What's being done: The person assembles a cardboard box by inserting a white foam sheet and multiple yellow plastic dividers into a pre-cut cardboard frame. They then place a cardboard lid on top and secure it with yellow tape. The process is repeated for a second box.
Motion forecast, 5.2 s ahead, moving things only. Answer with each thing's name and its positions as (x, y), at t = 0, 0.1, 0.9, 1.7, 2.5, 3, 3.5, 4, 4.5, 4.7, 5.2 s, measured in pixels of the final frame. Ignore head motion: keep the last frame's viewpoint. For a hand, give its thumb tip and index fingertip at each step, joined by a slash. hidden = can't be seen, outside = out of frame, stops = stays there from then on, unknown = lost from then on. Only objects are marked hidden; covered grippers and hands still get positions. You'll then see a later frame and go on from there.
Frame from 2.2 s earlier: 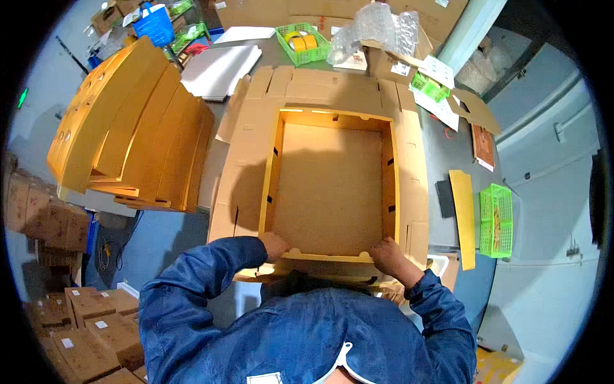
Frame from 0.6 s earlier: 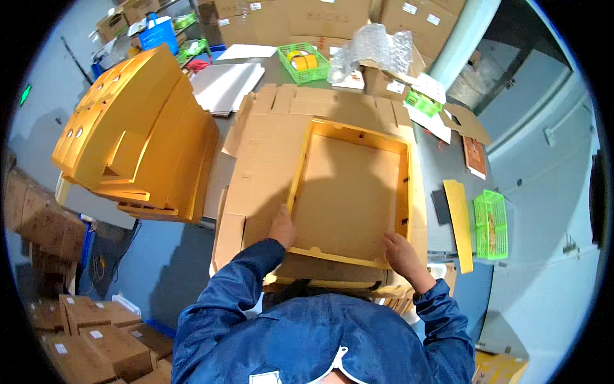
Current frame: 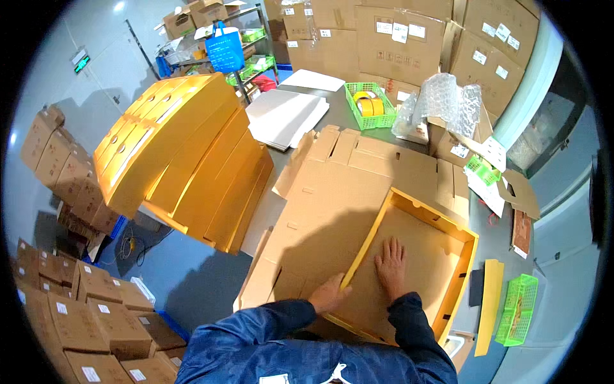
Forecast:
yellow cardboard box tray: (408, 269) (405, 264) (417, 267) (410, 257) (393, 343) stops
white foam sheet: (284, 115) (284, 115) (287, 116) (328, 104) (410, 307) (482, 303) (489, 238) (464, 260) (486, 271) (502, 268) (472, 267)
left hand: (343, 283)/(338, 266) (328, 229)/(325, 222) (285, 152)/(283, 150) (308, 112)/(308, 111) (338, 281)/(330, 263) (379, 286)/(374, 265) (370, 250)/(375, 234) (364, 263)/(398, 244) (342, 257)/(321, 232) (360, 265)/(356, 235) (358, 278)/(356, 267)
right hand: (380, 257)/(389, 242) (382, 261)/(392, 246) (383, 276)/(393, 259) (386, 260)/(394, 247) (446, 310)/(456, 306) (516, 312)/(518, 293) (538, 313)/(525, 303) (516, 308)/(506, 281) (522, 314)/(515, 297) (512, 329)/(514, 301) (482, 325)/(489, 312)

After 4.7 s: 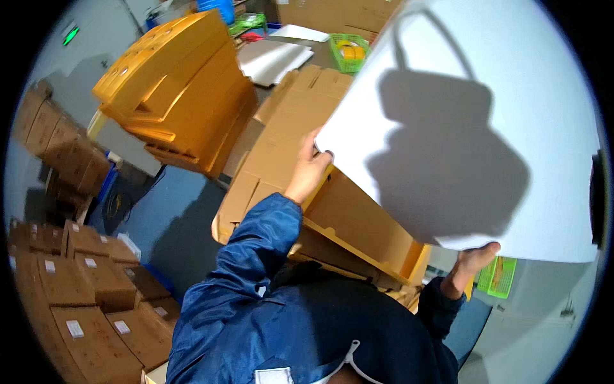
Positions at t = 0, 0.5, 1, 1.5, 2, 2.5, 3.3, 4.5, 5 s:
white foam sheet: (465, 139) (439, 156) (422, 183) (406, 193) (399, 196) (395, 198) (393, 201) (399, 195) (396, 195)
left hand: (330, 156)/(327, 129) (333, 184)/(331, 178) (358, 125)/(355, 101) (376, 116)/(372, 108) (379, 124)/(373, 115) (376, 125)/(369, 118) (372, 132)/(368, 129) (384, 139)/(381, 131) (375, 169)/(377, 149)
right hand: (496, 247)/(495, 223) (463, 245)/(470, 237) (445, 222)/(439, 223) (451, 207)/(465, 197) (440, 166)/(449, 161) (446, 169)/(449, 164) (438, 178)/(445, 173) (435, 173)/(443, 174) (419, 185)/(432, 172)

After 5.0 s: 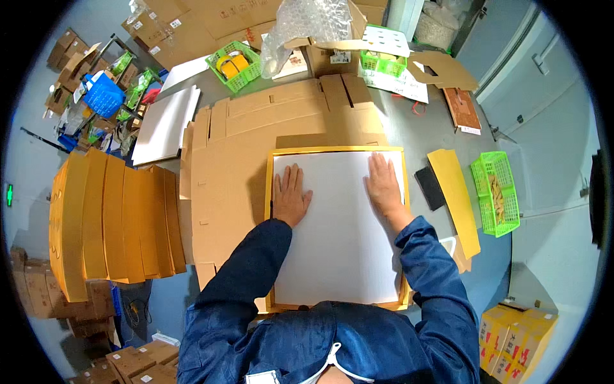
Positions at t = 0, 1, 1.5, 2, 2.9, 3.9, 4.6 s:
yellow cardboard box tray: (337, 228) (336, 227) (301, 203) (291, 237) (290, 240) (286, 237) (286, 237)
white foam sheet: (337, 228) (338, 245) stops
long yellow divider strip: (456, 202) (456, 202) (456, 202) (458, 197) (475, 208) (364, 229) (301, 226)
yellow slotted divider strip: hidden hidden hidden hidden hidden (450, 277) (426, 269)
left hand: (309, 191)/(301, 170) (270, 231)/(267, 230) (254, 237)/(240, 227) (286, 303)/(293, 300) (277, 308)/(288, 324) (368, 228)/(366, 225) (340, 225)/(320, 218)
right hand: (366, 179)/(372, 158) (414, 240)/(421, 227) (434, 284)/(439, 276) (449, 236)/(464, 221) (458, 243)/(471, 235) (427, 299)/(427, 295) (417, 266)/(410, 264)

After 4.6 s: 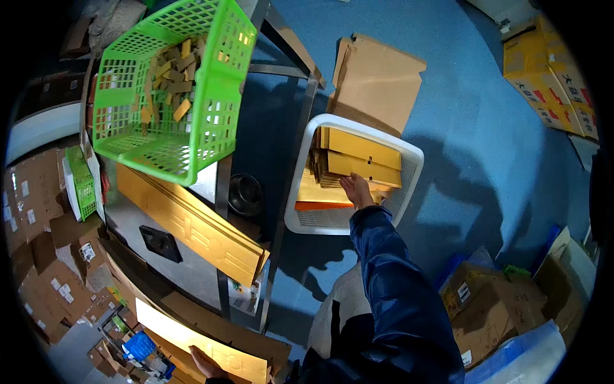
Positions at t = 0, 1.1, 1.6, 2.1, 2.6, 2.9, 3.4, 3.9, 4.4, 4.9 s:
long yellow divider strip: (201, 344) (213, 321) (203, 324) outside outside outside outside outside outside outside
yellow slotted divider strip: (365, 158) (370, 217) (188, 261) (184, 309) stops
left hand: (187, 351)/(190, 344) (205, 332)/(209, 322) (201, 323)/(203, 310) outside/(250, 374) outside outside outside outside outside/(209, 383) (216, 381)/(213, 372)
right hand: (352, 170)/(347, 172) (363, 302)/(364, 284) (231, 265)/(232, 252) (228, 383)/(189, 371) outside outside outside outside/(209, 379) (213, 378)/(209, 366) outside/(208, 377)

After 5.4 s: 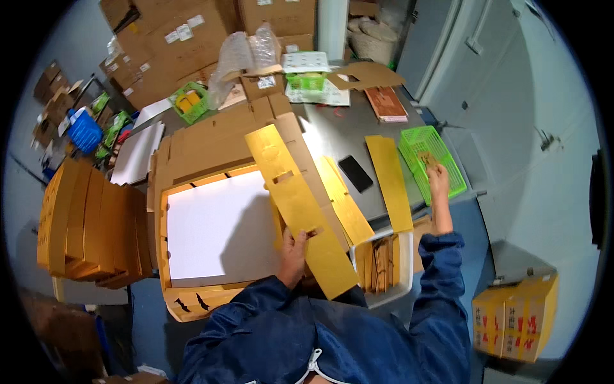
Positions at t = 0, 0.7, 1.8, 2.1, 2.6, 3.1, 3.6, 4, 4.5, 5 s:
long yellow divider strip: (299, 211) (294, 222) (211, 258) (206, 254) (196, 253) (198, 253) (186, 260) (180, 235) (178, 267) (211, 247)
left hand: (304, 231)/(305, 224) (263, 232)/(271, 225) (197, 260)/(200, 243) (170, 247)/(176, 238) (149, 246)/(156, 235) (140, 252)/(147, 243) (128, 264)/(135, 254) (219, 260)/(224, 248) (229, 270)/(231, 257) (176, 279)/(165, 257)
right hand: (428, 169)/(431, 165) (281, 248)/(270, 203) (224, 279)/(223, 255) (236, 279)/(236, 247) (252, 275)/(255, 252) (256, 265)/(267, 250) (244, 263)/(251, 255) (236, 254)/(243, 249) (235, 268)/(231, 256) (278, 222)/(273, 215)

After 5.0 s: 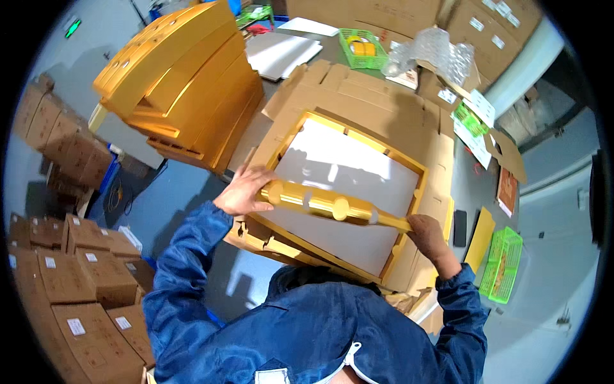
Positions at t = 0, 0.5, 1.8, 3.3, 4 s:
long yellow divider strip: (336, 206) (349, 191) (318, 185) (338, 196) (334, 188)
left hand: (269, 206)/(274, 177) (297, 197)/(295, 193) (281, 177)/(276, 170) (375, 239)/(385, 222) (388, 213)/(389, 209)
right hand: (407, 230)/(410, 223) (306, 200)/(305, 185) (299, 175)/(303, 176) (418, 241)/(425, 236) (386, 256)/(393, 251)

